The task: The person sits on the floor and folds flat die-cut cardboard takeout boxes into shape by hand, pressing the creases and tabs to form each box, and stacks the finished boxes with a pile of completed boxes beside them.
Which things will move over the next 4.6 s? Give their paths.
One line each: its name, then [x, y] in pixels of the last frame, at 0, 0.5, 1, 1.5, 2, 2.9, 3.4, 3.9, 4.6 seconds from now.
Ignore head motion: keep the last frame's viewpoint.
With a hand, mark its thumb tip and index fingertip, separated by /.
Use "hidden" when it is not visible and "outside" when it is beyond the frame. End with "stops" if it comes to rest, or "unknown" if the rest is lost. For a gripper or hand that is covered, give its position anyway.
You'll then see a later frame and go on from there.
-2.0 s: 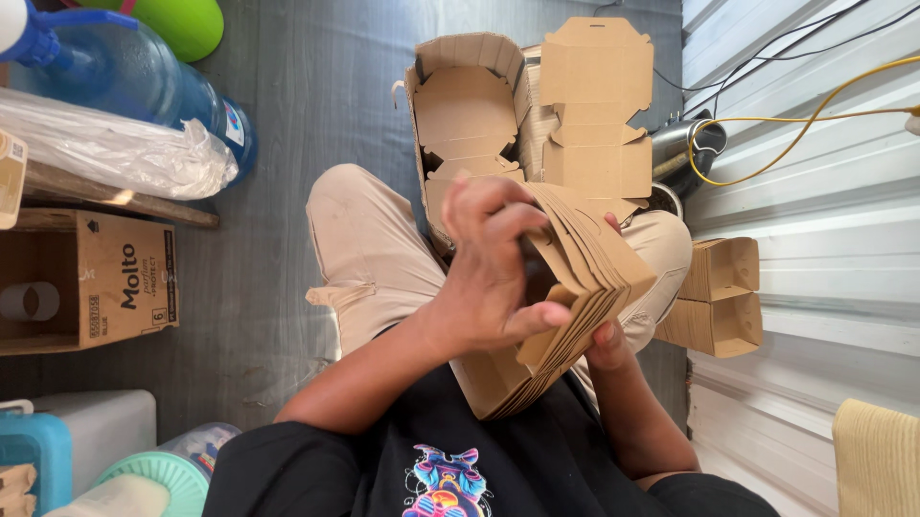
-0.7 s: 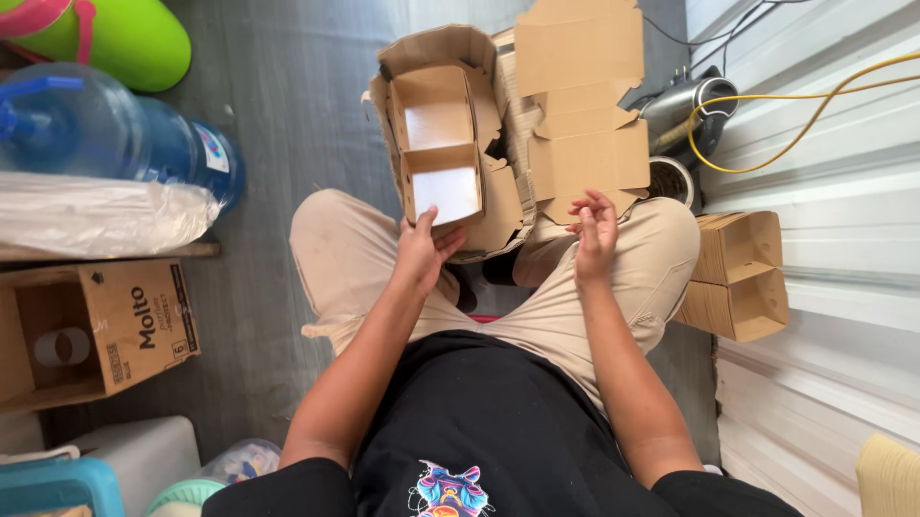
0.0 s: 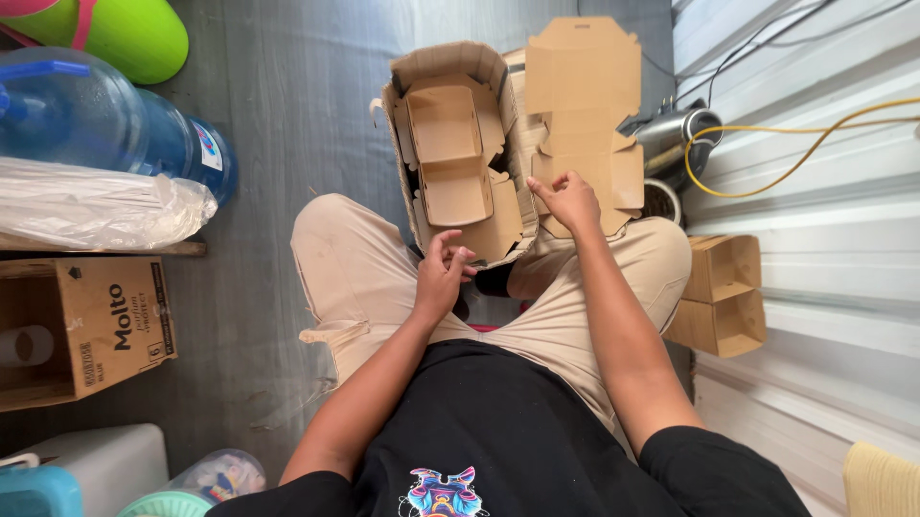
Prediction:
brown die-cut cardboard takeout box: [584, 126] [588, 129] [600, 149] [575, 177] [431, 139] [489, 191] [526, 211] [590, 236] [593, 232]
left hand: [466, 241]/[462, 224] [480, 227]/[483, 221] [467, 231]/[470, 228] [461, 258]/[454, 220] [408, 218]/[423, 229] [441, 252]/[460, 233] [406, 265]/[433, 230] [467, 295]/[478, 268] [455, 263]/[443, 264]
right hand: [517, 172]/[554, 179] [526, 166]/[557, 178] [558, 183]/[570, 183] [514, 237]/[504, 225] [502, 258]/[512, 237] [499, 253]/[481, 254] [483, 246]/[480, 237] [505, 249]/[499, 236] [482, 257]/[467, 246]

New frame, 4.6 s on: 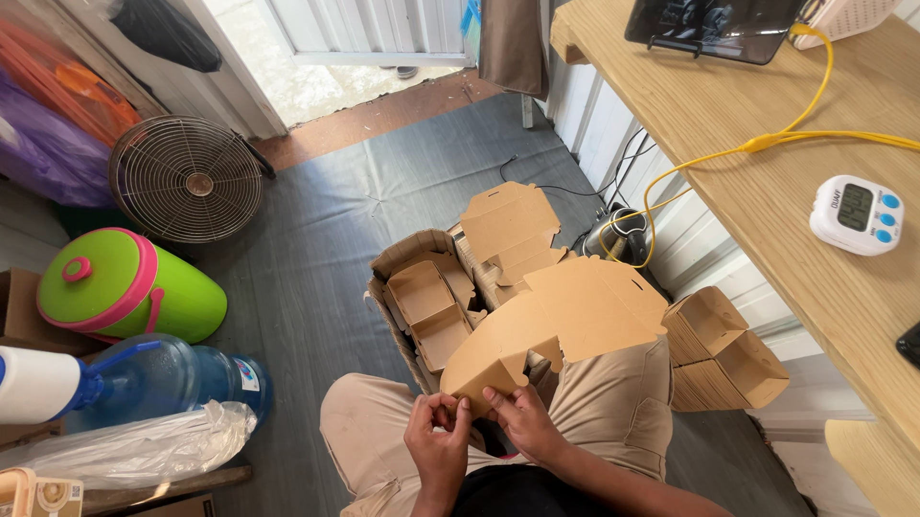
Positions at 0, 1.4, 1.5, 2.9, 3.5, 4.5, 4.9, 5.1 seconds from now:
brown die-cut cardboard takeout box: [543, 327] [513, 338] [523, 335] [487, 390] [487, 404] [484, 414] [482, 412] [486, 402]
left hand: [464, 400]/[453, 404] [471, 405]/[429, 367] [470, 401]/[434, 361] [491, 462]/[492, 438] [486, 469]/[489, 457] [495, 473]/[492, 458] [496, 462]/[485, 453] [492, 437]/[475, 406]
right hand: [486, 385]/[471, 381] [492, 386]/[475, 375] [491, 386]/[475, 374] [512, 449]/[503, 452] [500, 449]/[497, 456] [501, 457]/[498, 464] [498, 456]/[497, 465] [500, 447]/[494, 454]

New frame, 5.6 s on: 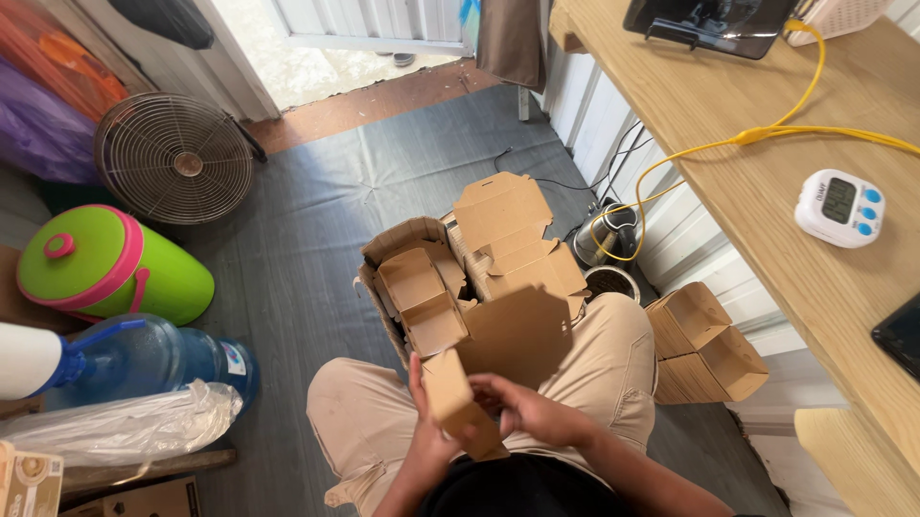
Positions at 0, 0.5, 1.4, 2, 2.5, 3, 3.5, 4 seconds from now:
brown die-cut cardboard takeout box: [489, 366] [524, 424] [525, 426] [526, 424] [528, 423] [526, 419] [529, 419] [486, 365]
left hand: [475, 425]/[416, 356] [447, 415]/[431, 400] [469, 445]/[470, 422] [472, 457]/[454, 419] [473, 453]/[458, 424] [484, 453]/[464, 422] [475, 439]/[467, 421] [489, 419]/[482, 405]
right hand: [496, 436]/[465, 386] [480, 458]/[480, 450] [477, 451]/[474, 457] [482, 457]/[472, 446] [478, 456]/[470, 461] [480, 453]/[477, 457] [481, 450]/[472, 453] [511, 375]/[497, 368]

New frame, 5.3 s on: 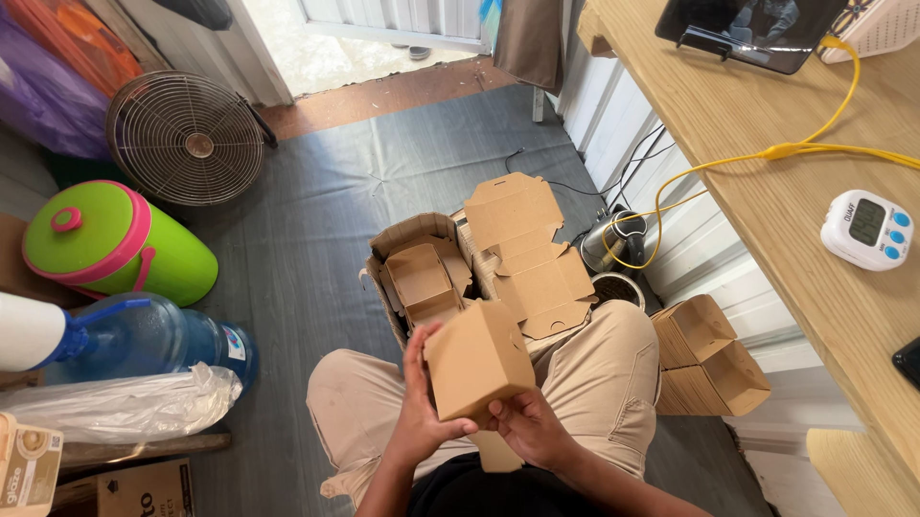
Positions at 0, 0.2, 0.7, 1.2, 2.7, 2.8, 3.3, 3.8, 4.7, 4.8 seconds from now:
brown die-cut cardboard takeout box: [480, 371] [484, 371] [490, 374] [476, 358] [504, 378] [499, 376] [496, 364] [487, 349] [512, 354] [527, 362]
left hand: [477, 426]/[423, 325] [490, 414]/[436, 331] [497, 432]/[447, 335] [443, 384]/[411, 325] [472, 389]/[491, 387] [471, 380]/[486, 387] [471, 387]/[475, 375] [431, 405]/[445, 369] [468, 387]/[454, 388] [467, 386]/[453, 386]
right hand: [498, 403]/[480, 392] [505, 398]/[487, 384] [492, 415]/[481, 398] [488, 427]/[479, 404] [516, 360]/[490, 377] [528, 357]/[495, 362] [510, 365]/[490, 382] [504, 377]/[478, 400] [492, 385]/[476, 378] [492, 387]/[476, 378]

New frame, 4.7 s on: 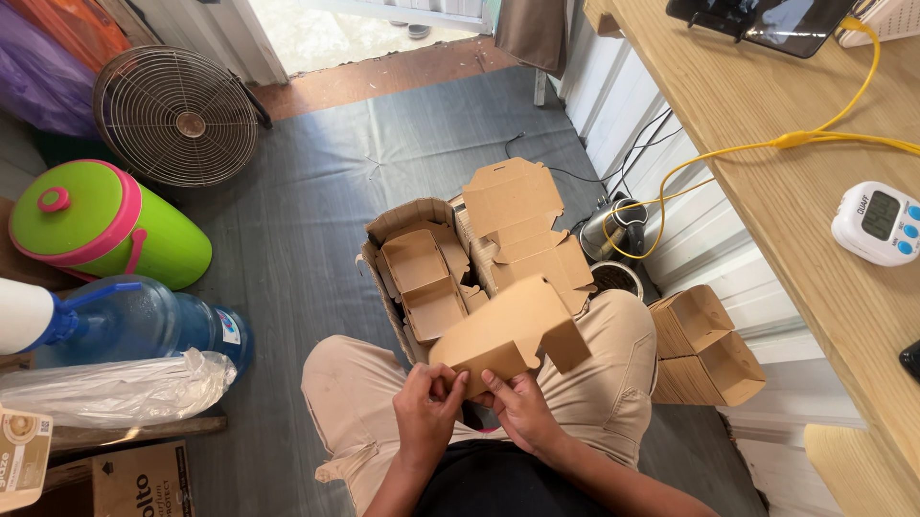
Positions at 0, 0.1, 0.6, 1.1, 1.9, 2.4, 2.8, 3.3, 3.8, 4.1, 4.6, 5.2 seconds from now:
brown die-cut cardboard takeout box: [509, 342] [524, 350] [517, 346] [519, 338] [504, 360] [476, 389] [489, 401] [489, 401] [490, 404] [491, 397] [493, 405] [492, 408]
left hand: [464, 374]/[450, 375] [463, 373]/[449, 373] [467, 377]/[457, 377] [468, 381]/[454, 364] [447, 410]/[454, 369] [473, 411]/[462, 382] [470, 438]/[481, 416] [470, 434]/[475, 422] [472, 442]/[475, 430] [476, 430]/[478, 419] [480, 442]/[481, 430] [485, 439]/[473, 357]
right hand: [489, 373]/[473, 365] [488, 374]/[473, 365] [484, 375]/[469, 367] [490, 371]/[477, 358] [479, 387]/[462, 371] [495, 417]/[482, 419] [488, 422]/[476, 426] [486, 421]/[475, 422] [482, 420]/[480, 429] [489, 414]/[474, 410] [490, 423]/[474, 421] [482, 425]/[470, 435]

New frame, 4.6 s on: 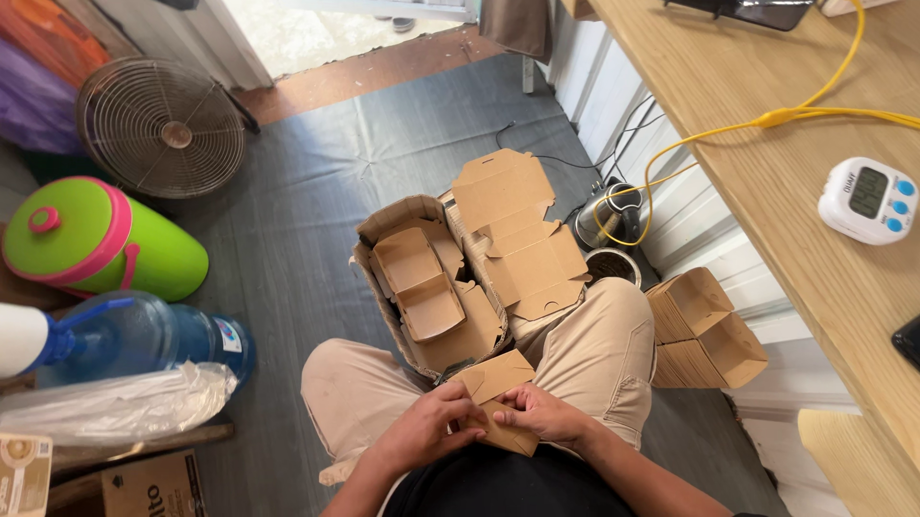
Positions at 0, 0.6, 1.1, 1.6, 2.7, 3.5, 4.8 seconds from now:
brown die-cut cardboard takeout box: [494, 398] [494, 400] [495, 405] [494, 375] [501, 364] [500, 406] [503, 410]
left hand: [482, 436]/[483, 424] [488, 432]/[472, 351] [493, 425]/[471, 361] [503, 422]/[440, 343] [447, 394]/[418, 340] [455, 411]/[456, 387] [453, 418]/[446, 401]
right hand: [492, 416]/[477, 414] [485, 418]/[473, 429] [486, 418]/[477, 429] [496, 370]/[476, 357] [481, 411]/[474, 402] [473, 413]/[477, 413] [475, 417]/[476, 420]

